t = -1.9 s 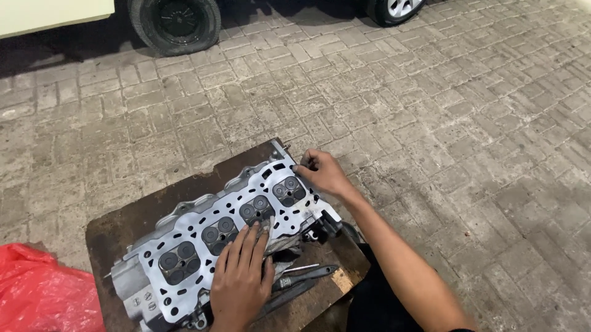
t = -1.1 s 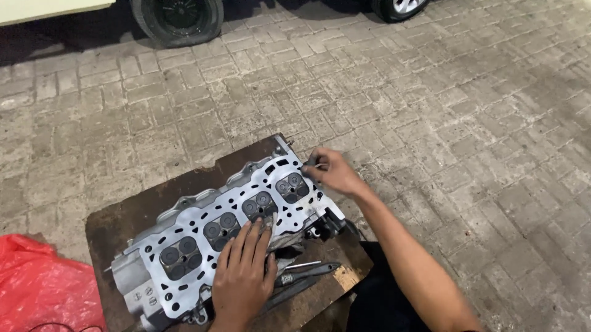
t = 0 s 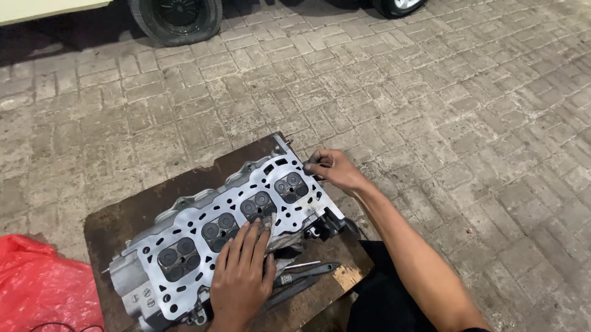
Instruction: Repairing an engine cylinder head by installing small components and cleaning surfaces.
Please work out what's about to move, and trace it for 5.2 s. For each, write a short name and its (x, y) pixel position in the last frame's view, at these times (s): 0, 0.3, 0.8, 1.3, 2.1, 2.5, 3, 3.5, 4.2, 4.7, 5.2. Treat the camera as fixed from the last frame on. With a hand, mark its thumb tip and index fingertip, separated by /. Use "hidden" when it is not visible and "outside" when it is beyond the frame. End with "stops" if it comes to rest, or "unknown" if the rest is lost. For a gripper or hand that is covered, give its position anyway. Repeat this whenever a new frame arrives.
small dark piece of sandpaper: (310, 166) (308, 164) (322, 153) (310, 164) (312, 173) (310, 171) (314, 173) (308, 172) (322, 162) (321, 164) (311, 176)
right hand: (306, 168)/(311, 168) (304, 168)/(307, 170) (318, 155)/(316, 157) (312, 169)/(309, 162) (309, 175)/(311, 179) (308, 172)/(306, 177) (309, 177)/(309, 178) (304, 175)/(307, 177) (318, 159)/(315, 165) (323, 163)/(317, 163) (313, 181)/(311, 177)

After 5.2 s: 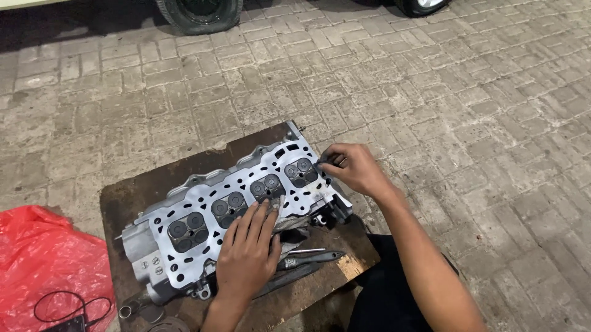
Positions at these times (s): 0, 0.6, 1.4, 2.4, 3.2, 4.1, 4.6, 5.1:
small dark piece of sandpaper: (320, 163) (319, 165) (320, 161) (322, 157) (319, 160) (318, 155) (321, 153) (320, 149)
right hand: (322, 168)/(320, 164) (325, 171)/(321, 166) (316, 166)/(320, 165) (319, 164)/(324, 160) (318, 169)/(319, 159) (318, 164)/(318, 153) (319, 161)/(317, 148) (317, 151)/(316, 146)

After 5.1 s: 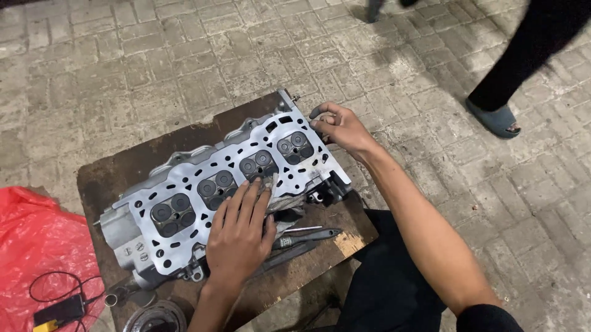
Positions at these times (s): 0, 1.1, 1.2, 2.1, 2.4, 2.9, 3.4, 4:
small dark piece of sandpaper: (315, 121) (317, 122) (322, 115) (326, 143) (333, 149) (332, 148) (329, 140) (318, 132)
right hand: (311, 123)/(311, 118) (315, 128)/(317, 128) (319, 122)/(319, 122) (326, 147)/(326, 148) (331, 154)/(329, 156) (330, 152)/(326, 151) (327, 148)/(326, 146) (315, 138)/(316, 135)

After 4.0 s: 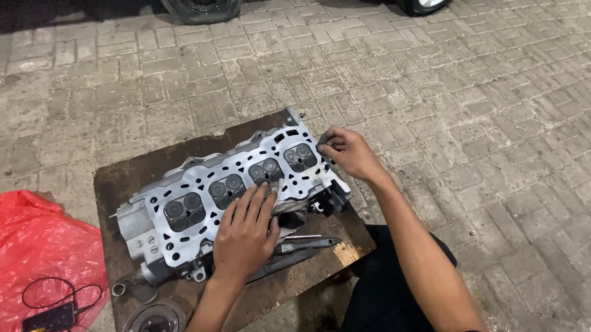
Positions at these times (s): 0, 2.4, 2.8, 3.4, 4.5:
small dark piece of sandpaper: (321, 144) hidden hidden (307, 159) (296, 161)
left hand: (276, 217)/(274, 192) (222, 249)/(217, 240) (197, 290)/(188, 276) (225, 288)/(229, 272) (266, 238)/(256, 209)

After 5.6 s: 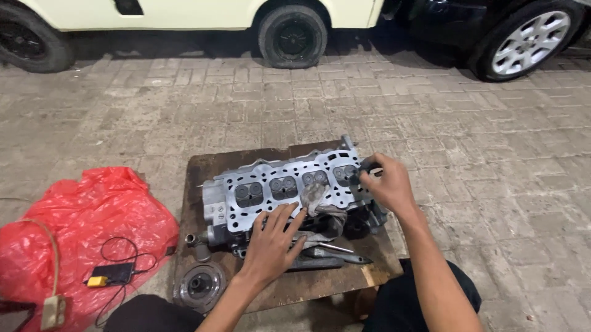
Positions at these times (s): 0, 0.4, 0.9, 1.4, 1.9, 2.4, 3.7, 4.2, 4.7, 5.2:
small dark piece of sandpaper: (367, 169) (380, 169) (371, 177) (371, 175) (372, 173) (368, 174) (368, 171) (366, 168) (364, 162) (365, 158)
right hand: (363, 176)/(360, 171) (374, 175)/(377, 175) (368, 180)/(368, 175) (370, 183)/(365, 173) (370, 179)/(368, 169) (371, 181)/(370, 167) (362, 175)/(364, 176) (365, 175)/(363, 165) (358, 166)/(361, 161) (358, 161)/(364, 163)

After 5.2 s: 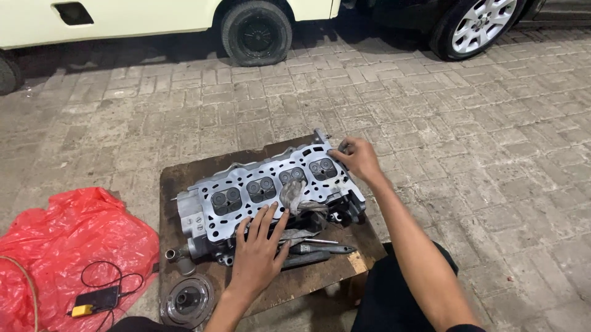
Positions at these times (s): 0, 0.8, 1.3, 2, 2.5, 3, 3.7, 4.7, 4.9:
small dark piece of sandpaper: (339, 148) (344, 160) (338, 154) (352, 166) (352, 167) (350, 168) (350, 169) (349, 167) (354, 172)
right hand: (332, 151)/(338, 153) (340, 165)/(340, 162) (332, 157)/(336, 154) (354, 167)/(350, 168) (350, 169)/(351, 173) (347, 164)/(350, 175) (347, 162)/(343, 165) (347, 163)/(346, 173) (353, 168)/(347, 175)

